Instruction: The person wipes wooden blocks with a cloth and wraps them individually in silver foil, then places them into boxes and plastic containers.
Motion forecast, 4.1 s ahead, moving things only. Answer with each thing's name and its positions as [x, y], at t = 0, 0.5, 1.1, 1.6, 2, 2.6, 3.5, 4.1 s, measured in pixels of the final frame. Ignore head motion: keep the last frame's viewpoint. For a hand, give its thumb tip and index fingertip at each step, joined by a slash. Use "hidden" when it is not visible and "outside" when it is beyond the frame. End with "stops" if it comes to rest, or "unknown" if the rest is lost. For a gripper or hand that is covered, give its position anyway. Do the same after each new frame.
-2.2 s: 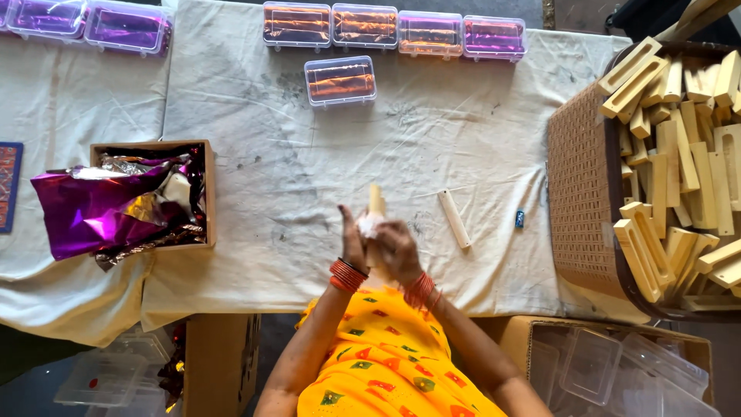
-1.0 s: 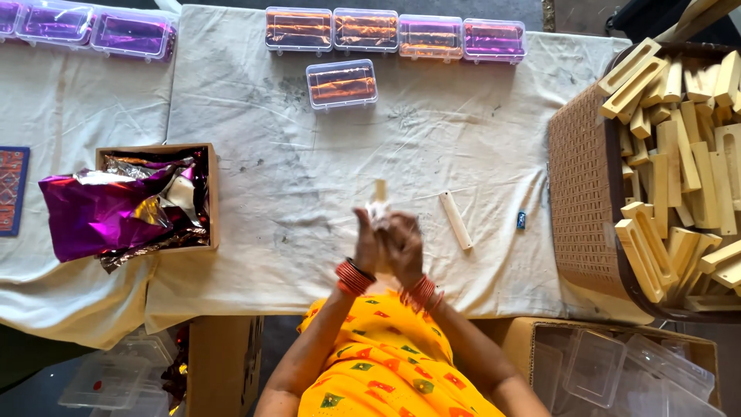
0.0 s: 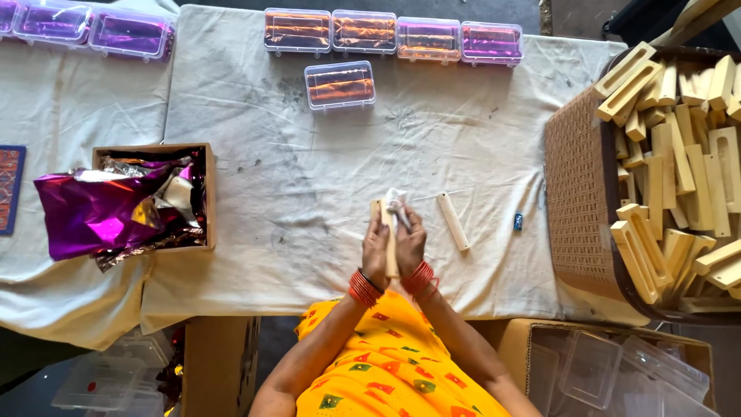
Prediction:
white wiping cloth: [397, 205] [408, 205] [399, 197] [391, 261] [403, 235] [397, 195] [405, 218] [390, 228]
slotted wooden block: [390, 241] [398, 236] [404, 227] [356, 203] [378, 212] [409, 241] [377, 230] [368, 220]
left hand: [387, 227]/[383, 208] [396, 225]/[396, 205] [400, 223]/[400, 202] [348, 206]/[347, 187] [367, 209]/[390, 199] [407, 227]/[422, 233] [368, 219]/[384, 219] [364, 218]/[373, 218]
right hand: [399, 218]/[399, 206] [412, 205]/[414, 181] [418, 193]/[418, 174] [417, 240]/[406, 232] [425, 227]/[415, 210] [429, 195]/[428, 173] [422, 220]/[430, 209] [388, 253]/[386, 239]

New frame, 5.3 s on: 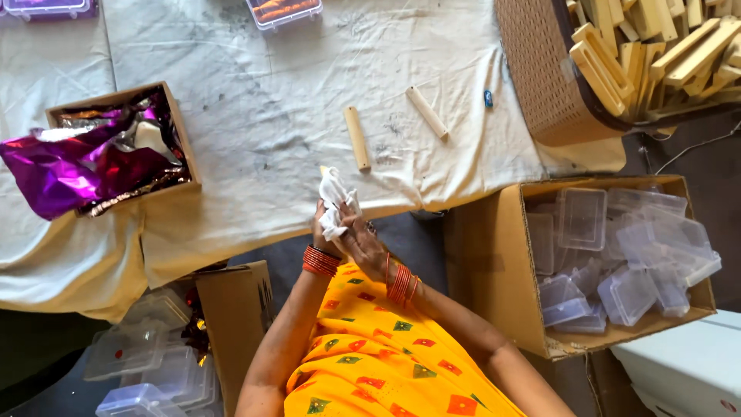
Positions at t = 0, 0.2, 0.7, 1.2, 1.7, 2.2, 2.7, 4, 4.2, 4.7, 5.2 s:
white wiping cloth: [335, 204] [347, 198] [345, 186] [341, 175] [338, 156] [342, 149] [337, 141] [346, 104] [341, 105] [331, 112] [345, 100]
slotted wooden block: [331, 199] [354, 233] [354, 225] [353, 213] [347, 198] [346, 193] [338, 156] [342, 87] [339, 94] [322, 89] [343, 100]
left hand: [323, 198]/[342, 189] [339, 212]/[354, 201] [338, 206]/[355, 195] [340, 193]/[358, 182] [332, 177]/[355, 166] [334, 179]/[354, 171] [329, 147]/[339, 131] [327, 102]/[352, 89] [328, 107]/[336, 99] [302, 103]/[323, 88] [347, 124]/[344, 105]
right hand: [343, 233]/[340, 225] [352, 213]/[349, 207] [353, 206]/[347, 184] [350, 185]/[347, 159] [346, 170]/[345, 143] [339, 168]/[346, 137] [345, 174]/[334, 148] [362, 108]/[361, 87] [342, 120]/[346, 94] [345, 123]/[350, 95] [352, 112]/[364, 85]

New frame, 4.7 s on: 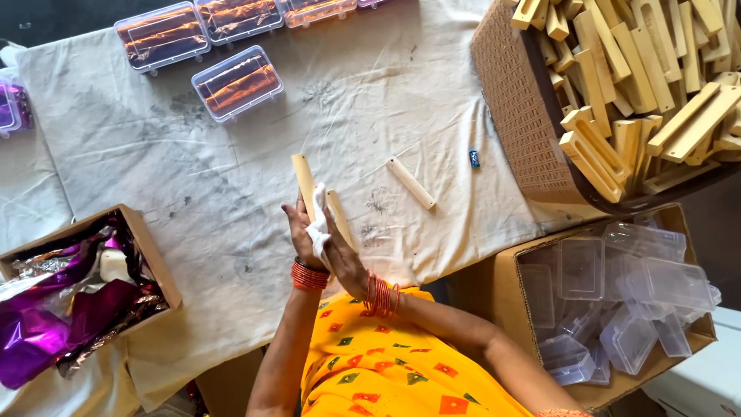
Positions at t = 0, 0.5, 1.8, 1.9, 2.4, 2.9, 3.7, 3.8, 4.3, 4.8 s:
white wiping cloth: [320, 225] [333, 202] [383, 237] [377, 240] [364, 240] [343, 242] [349, 230] [368, 228] [373, 225] [368, 254]
slotted wooden block: [306, 189] [329, 195] [303, 199] stops
slotted wooden block: [339, 219] hidden [355, 235] [366, 233] [358, 213] [337, 204] [356, 216] [359, 213] [373, 202] [363, 190]
left hand: [285, 208]/[307, 184] [337, 221]/[331, 195] [357, 243]/[350, 223] [364, 244]/[359, 218] [348, 217]/[352, 196] [338, 216]/[321, 192] [348, 221]/[350, 192] [366, 227]/[367, 204] [368, 227]/[362, 198] [360, 219]/[350, 186]
right hand: [337, 235]/[338, 201] [341, 213]/[352, 184] [399, 228]/[391, 218] [383, 235]/[378, 218] [365, 261]/[365, 230] [357, 237]/[356, 205] [342, 246]/[346, 202] [359, 214]/[370, 173] [366, 207]/[378, 168] [365, 234]/[368, 202]

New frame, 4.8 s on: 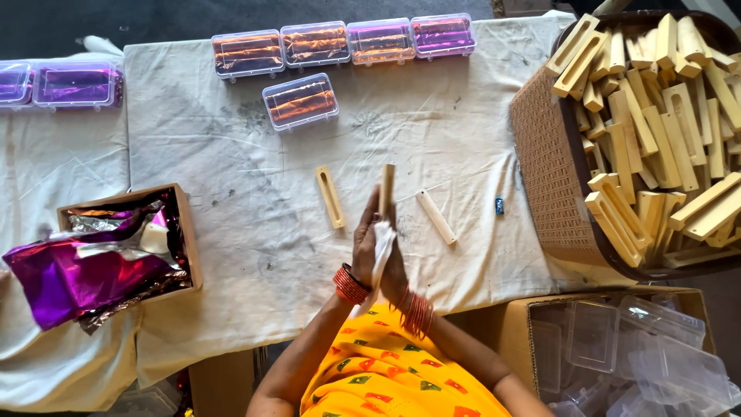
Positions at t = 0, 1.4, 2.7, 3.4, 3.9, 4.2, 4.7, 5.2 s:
white wiping cloth: [380, 255] [397, 246] [402, 197] [389, 196] [359, 199] [371, 189] [366, 202] [372, 208]
slotted wooden block: [386, 199] [364, 215] [411, 250] [406, 252] [373, 231] [390, 231] [383, 200] [373, 185]
left hand: [379, 220]/[376, 192] [364, 223]/[351, 189] [397, 261]/[410, 228] [391, 259]/[408, 226] [345, 228]/[368, 198] [370, 237]/[384, 203] [363, 226]/[377, 214] [352, 220]/[364, 197]
right hand: [381, 236]/[389, 209] [417, 225]/[409, 197] [434, 178]/[450, 143] [432, 175]/[433, 150] [387, 221]/[385, 199] [407, 200]/[385, 190] [390, 219]/[380, 207] [408, 216]/[401, 194]

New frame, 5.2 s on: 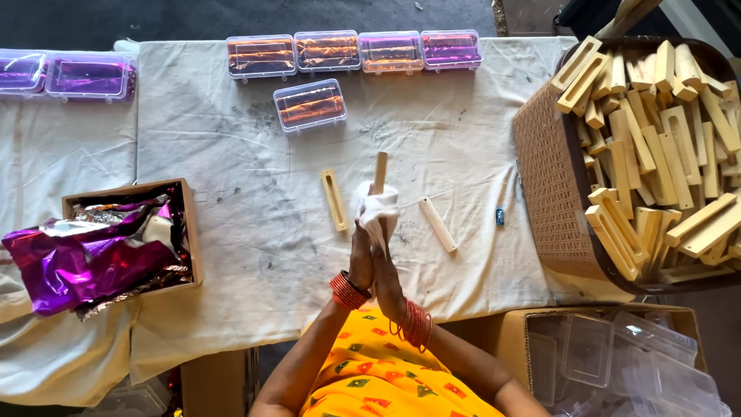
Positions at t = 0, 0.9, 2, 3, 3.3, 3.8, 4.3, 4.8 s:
white wiping cloth: [376, 212] [410, 175] [371, 198] [423, 171] [412, 169] [395, 261] [400, 178] [342, 224]
slotted wooden block: [379, 189] [408, 222] [402, 204] [418, 227] [417, 230] [364, 276] [399, 245] [357, 201]
left hand: [357, 222]/[370, 201] [396, 243]/[405, 220] [395, 240]/[391, 210] [408, 254]/[409, 225] [403, 257]/[407, 230] [361, 270]/[381, 263] [385, 255]/[399, 241] [332, 232]/[351, 212]
right hand: [412, 221]/[406, 200] [420, 207]/[415, 188] [406, 220]/[394, 204] [434, 204]/[440, 181] [442, 197]/[435, 178] [418, 229]/[401, 238] [423, 202]/[419, 183] [361, 268]/[347, 238]

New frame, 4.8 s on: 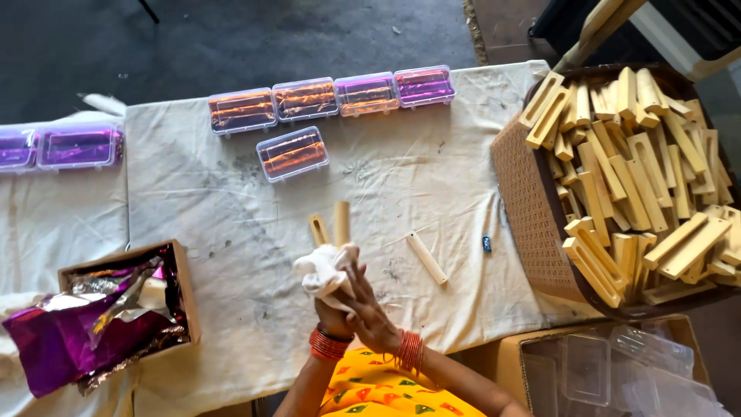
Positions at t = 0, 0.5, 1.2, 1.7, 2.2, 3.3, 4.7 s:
white wiping cloth: [326, 271] [327, 256] [322, 278] [326, 296] [323, 294] [333, 294] [293, 307]
slotted wooden block: [342, 240] [333, 228] [348, 244] [350, 272] [347, 274] [358, 272] [333, 260]
left hand: [319, 275]/[338, 251] [297, 263]/[330, 236] [299, 297]/[327, 272] [314, 304]/[336, 285] [312, 300]/[331, 283] [321, 296]/[341, 280] [279, 249]/[333, 255]
right hand: [349, 316]/[333, 284] [346, 312]/[332, 283] [328, 304]/[328, 283] [334, 309]/[336, 297] [330, 309]/[333, 297] [338, 309]/[341, 297] [305, 338]/[304, 329]

